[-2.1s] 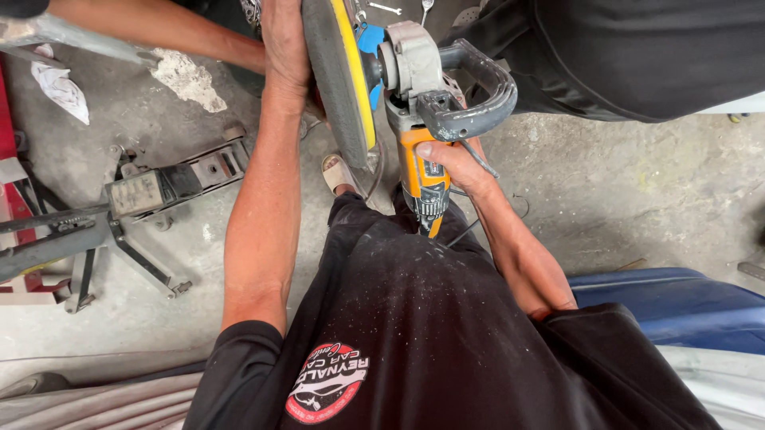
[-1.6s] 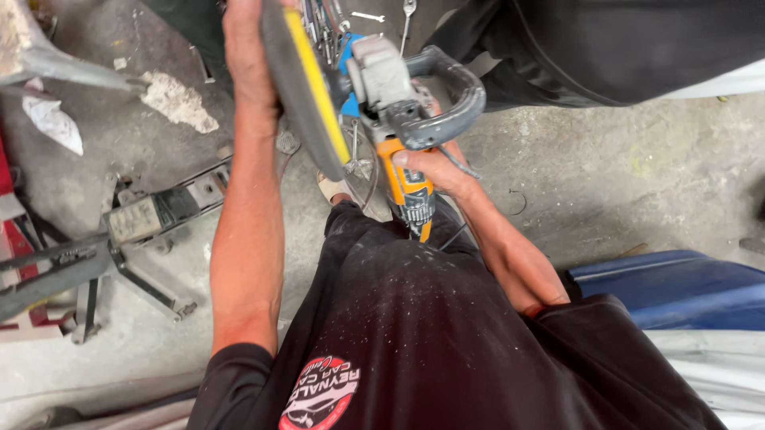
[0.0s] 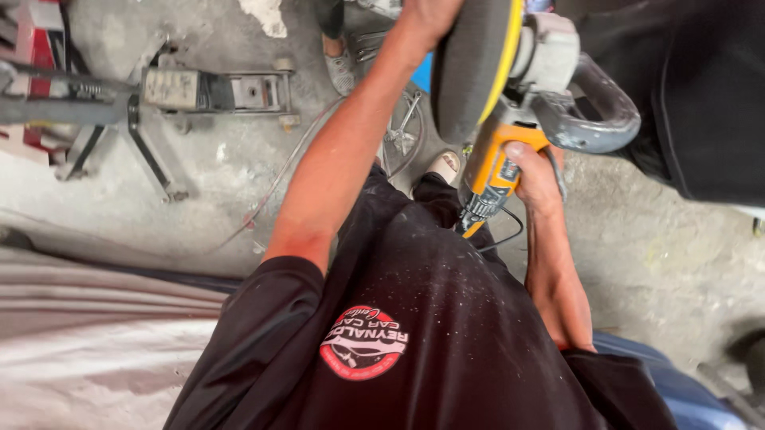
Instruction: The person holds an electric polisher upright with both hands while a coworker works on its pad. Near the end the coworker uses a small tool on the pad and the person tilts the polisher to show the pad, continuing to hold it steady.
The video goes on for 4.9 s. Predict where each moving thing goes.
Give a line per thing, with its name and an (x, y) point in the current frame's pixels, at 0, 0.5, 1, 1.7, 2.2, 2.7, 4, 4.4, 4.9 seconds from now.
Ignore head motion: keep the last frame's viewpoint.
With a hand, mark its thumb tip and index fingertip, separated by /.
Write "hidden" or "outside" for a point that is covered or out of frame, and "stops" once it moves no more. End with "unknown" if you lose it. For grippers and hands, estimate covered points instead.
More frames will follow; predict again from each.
orange electric polisher with foam pad: (526, 98) (532, 84) (526, 82) (518, 96) (504, 94) (504, 97) (504, 95) (506, 94) (481, 92)
right hand: (513, 148)/(515, 125) (519, 137)/(521, 106) (515, 136)/(518, 104) (498, 143)/(499, 127) (489, 141)/(501, 100) (489, 141)/(499, 103) (486, 141)/(497, 105) (490, 141)/(494, 107) (468, 142)/(472, 119)

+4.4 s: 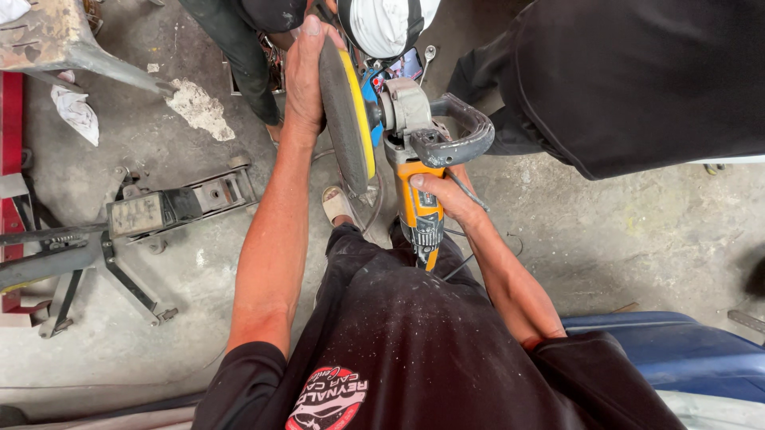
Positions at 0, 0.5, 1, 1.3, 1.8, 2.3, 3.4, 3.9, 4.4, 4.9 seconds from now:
orange electric polisher with foam pad: (410, 140) (394, 143) (384, 133) (385, 128) (385, 129) (386, 130) (410, 138) (405, 140) stops
left hand: (304, 24)/(339, 51) (283, 25)/(310, 44) (258, 32)/(293, 50) (262, 27)/(296, 46) (259, 26)/(296, 45) (261, 26)/(296, 45) (304, 30)/(334, 51) (299, 28)/(333, 53) (299, 30)/(334, 54) (294, 34)/(329, 54)
right hand: (416, 179)/(412, 150) (400, 186)/(400, 164) (400, 183)/(412, 124) (400, 183)/(418, 122) (401, 183)/(411, 125) (400, 183)/(411, 126) (414, 182)/(412, 154) (412, 181)/(413, 146) stops

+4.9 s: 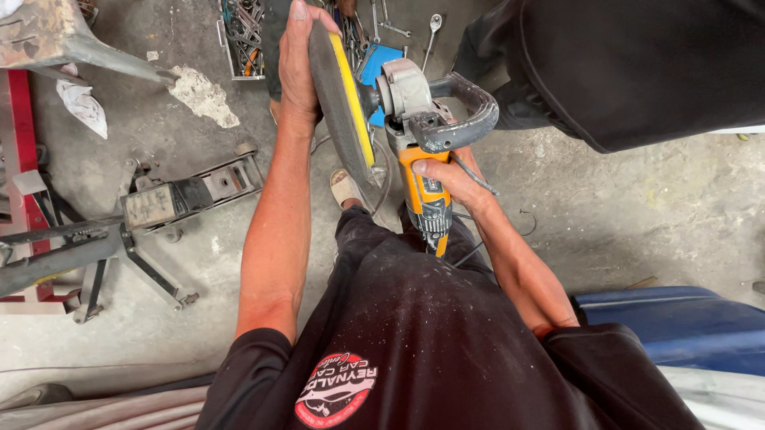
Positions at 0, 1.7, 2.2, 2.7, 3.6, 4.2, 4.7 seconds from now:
orange electric polisher with foam pad: (411, 122) (425, 113) (428, 114) (426, 115) (415, 100) stops
left hand: (292, 11)/(330, 32) (325, 2)/outside unknown
right hand: (418, 166)/(420, 126) (442, 151)/(436, 137) (439, 157)/(434, 140) (438, 158)/(434, 142) (434, 139)/(427, 108) stops

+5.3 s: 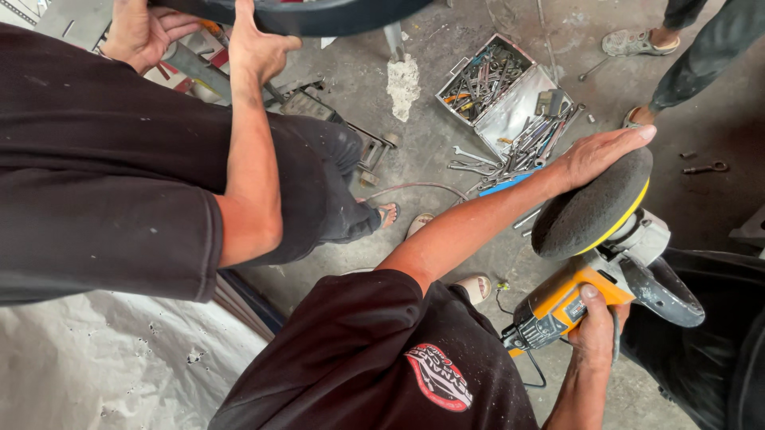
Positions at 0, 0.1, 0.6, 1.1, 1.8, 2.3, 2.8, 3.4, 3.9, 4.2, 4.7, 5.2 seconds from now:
orange electric polisher with foam pad: (610, 253) (611, 254) (614, 263) (592, 266) (586, 267) stops
left hand: (647, 133)/(657, 126) (647, 135)/(654, 133) (657, 144)/(658, 155) (618, 140)/(622, 153) (605, 137)/(602, 167) (608, 138)/(604, 170) (608, 138)/(606, 169) (610, 138)/(604, 172) (610, 139)/(606, 171) (606, 138)/(602, 171) (596, 136)/(597, 166) (591, 135)/(597, 158)
right hand: (588, 289)/(604, 267) (587, 290)/(604, 268) (587, 298)/(603, 277) (564, 298)/(566, 284) (558, 295)/(559, 278) stops

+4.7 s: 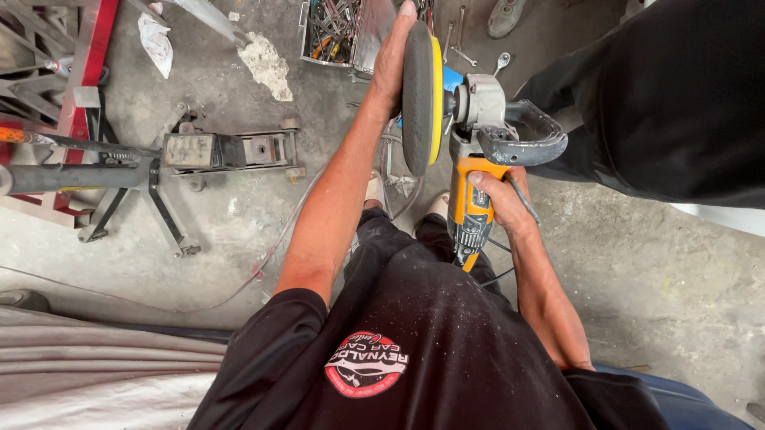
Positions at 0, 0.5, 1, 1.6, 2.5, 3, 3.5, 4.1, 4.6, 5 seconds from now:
orange electric polisher with foam pad: (478, 136) (479, 136) (481, 135) (478, 138) (488, 137) (484, 139) (490, 137) (518, 134) (528, 139) (528, 136)
left hand: (406, 9)/(432, 38) (403, 11)/(429, 29) (404, 10)/(435, 36) (450, 36)/(457, 70) (431, 111)/(417, 116) unknown
right hand: (475, 176)/(471, 160) (477, 176)/(474, 157) (476, 175)/(470, 159) (474, 179)/(474, 156) (478, 179)/(500, 136) (477, 184)/(494, 148) (480, 181)/(486, 150) (518, 177)/(517, 158) (522, 175)/(521, 142) (522, 173)/(512, 154)

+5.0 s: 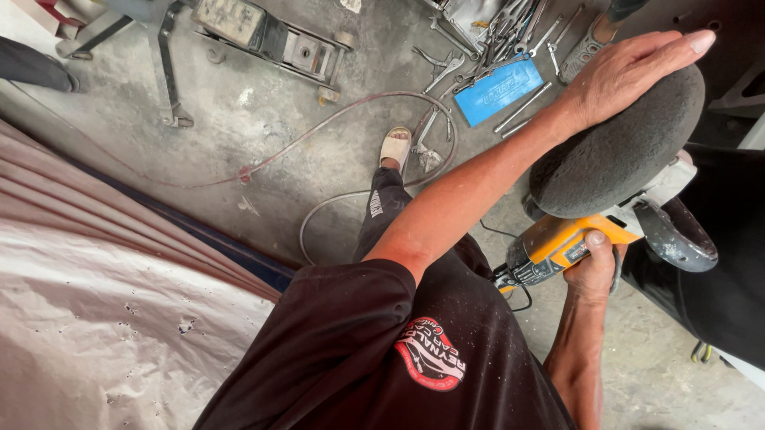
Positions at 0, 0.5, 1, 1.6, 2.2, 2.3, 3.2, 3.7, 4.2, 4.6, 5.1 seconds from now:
orange electric polisher with foam pad: (619, 205) (617, 199) (617, 200) (596, 192) (586, 192) (585, 193) (613, 206) (621, 213) (629, 211) (626, 206) (626, 205)
left hand: (696, 54)/(690, 68) (688, 44)/(692, 54) (688, 44)/(672, 68) (641, 47)/(645, 63) (621, 42)/(617, 74) (620, 40)/(615, 74) (685, 72)/(679, 75) (702, 79)/(686, 71) (699, 82)/(681, 68) (690, 71)/(668, 66) (693, 73)/(678, 72)
right hand: (595, 235)/(589, 209) (593, 230)/(588, 202) (591, 231)/(590, 202) (566, 227)/(565, 210) (551, 224)/(554, 201) (548, 224)/(550, 202) (586, 236)/(589, 212) (600, 239)/(592, 213) (607, 239)/(603, 210) (602, 232)/(600, 203) (601, 235)/(602, 205)

